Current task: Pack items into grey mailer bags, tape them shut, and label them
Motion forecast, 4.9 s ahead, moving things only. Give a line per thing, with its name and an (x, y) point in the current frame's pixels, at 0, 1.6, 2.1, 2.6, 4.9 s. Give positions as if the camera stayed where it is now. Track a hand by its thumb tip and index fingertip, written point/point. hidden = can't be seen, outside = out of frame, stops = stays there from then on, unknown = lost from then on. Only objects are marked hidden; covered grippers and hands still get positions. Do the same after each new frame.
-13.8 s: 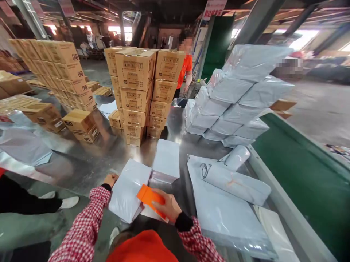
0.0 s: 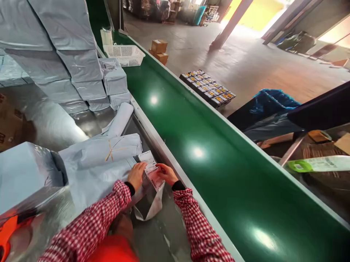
white shipping label: (150, 166) (24, 170) (15, 173) (18, 171) (18, 171)
white shipping label: hidden (132, 165) (132, 165) (147, 164) outside
left hand: (141, 175)/(148, 167) (11, 212)/(14, 196) (20, 201)/(15, 183) (89, 183)/(94, 177) outside

